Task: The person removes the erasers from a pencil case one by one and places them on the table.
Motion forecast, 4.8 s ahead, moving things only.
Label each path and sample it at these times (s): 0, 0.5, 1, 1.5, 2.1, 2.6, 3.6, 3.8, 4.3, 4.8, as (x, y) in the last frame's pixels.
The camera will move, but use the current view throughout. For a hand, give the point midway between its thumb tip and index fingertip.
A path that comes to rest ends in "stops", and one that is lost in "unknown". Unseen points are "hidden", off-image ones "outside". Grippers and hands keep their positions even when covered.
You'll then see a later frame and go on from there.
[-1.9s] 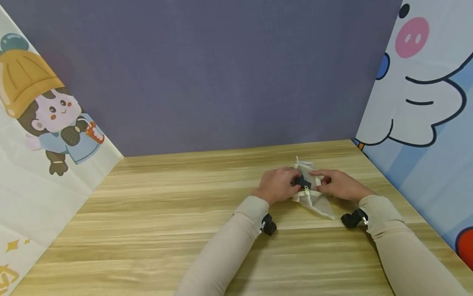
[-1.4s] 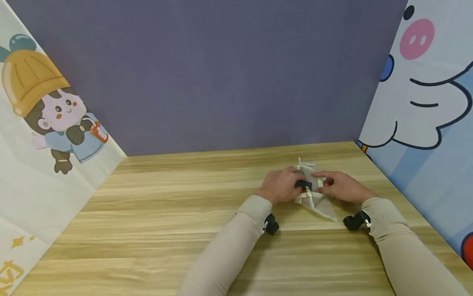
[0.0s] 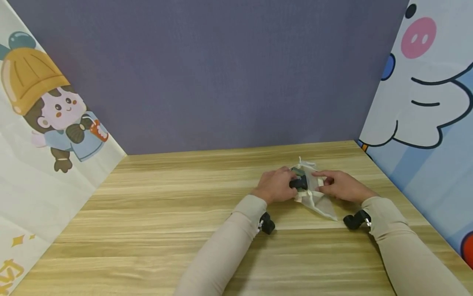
black eraser: (297, 183) (289, 181) (288, 180) (285, 178) (272, 177) (268, 177) (255, 174) (253, 174) (247, 173) (242, 175)
left hand: (300, 186) (294, 185) (293, 184) (288, 182) (277, 181) (273, 180) (260, 177) (257, 177) (250, 176) (245, 177)

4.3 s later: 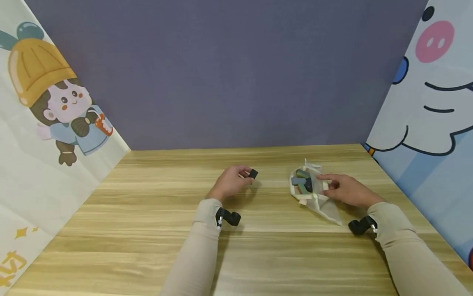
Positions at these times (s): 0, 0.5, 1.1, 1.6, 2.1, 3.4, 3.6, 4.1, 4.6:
black eraser: (252, 173) (247, 175) (245, 177) (244, 178) (244, 180) hidden hidden hidden (246, 184)
left hand: (256, 177) (250, 177) (247, 179) (246, 179) (247, 181) (254, 178) (261, 180) (273, 187) (283, 185)

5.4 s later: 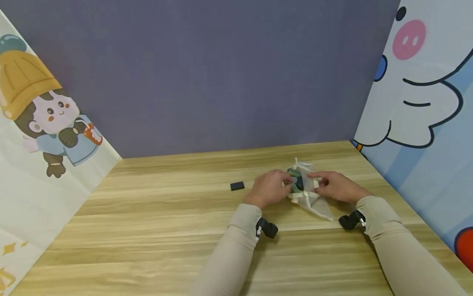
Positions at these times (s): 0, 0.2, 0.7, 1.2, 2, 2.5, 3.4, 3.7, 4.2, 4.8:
green and red eraser: (294, 187) (294, 187) (294, 188) (293, 189) (291, 190) (289, 191) (289, 190) (287, 190) (285, 191) (285, 185)
left hand: (296, 185) (297, 187) (299, 187) (294, 188) (291, 192) (285, 193) (292, 190) (290, 192) (289, 192) (291, 186)

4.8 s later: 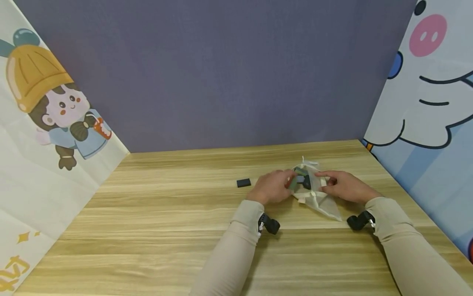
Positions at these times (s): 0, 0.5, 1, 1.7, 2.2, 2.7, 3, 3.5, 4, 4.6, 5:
green and red eraser: (293, 183) (297, 182) (299, 181) (291, 182) (284, 183) (279, 183) (275, 183) (272, 185) (263, 184) (252, 184) (247, 182)
left hand: (299, 185) (303, 184) (305, 184) (299, 183) (292, 184) (286, 184) (282, 186) (277, 186) (268, 186) (257, 185) (252, 183)

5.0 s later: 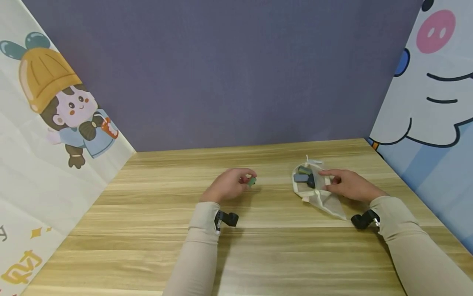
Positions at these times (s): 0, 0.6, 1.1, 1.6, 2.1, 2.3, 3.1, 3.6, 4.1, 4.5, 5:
green and red eraser: (251, 181) (248, 181) (247, 184) (247, 185) (248, 187) (249, 186) (248, 188) (250, 189) stops

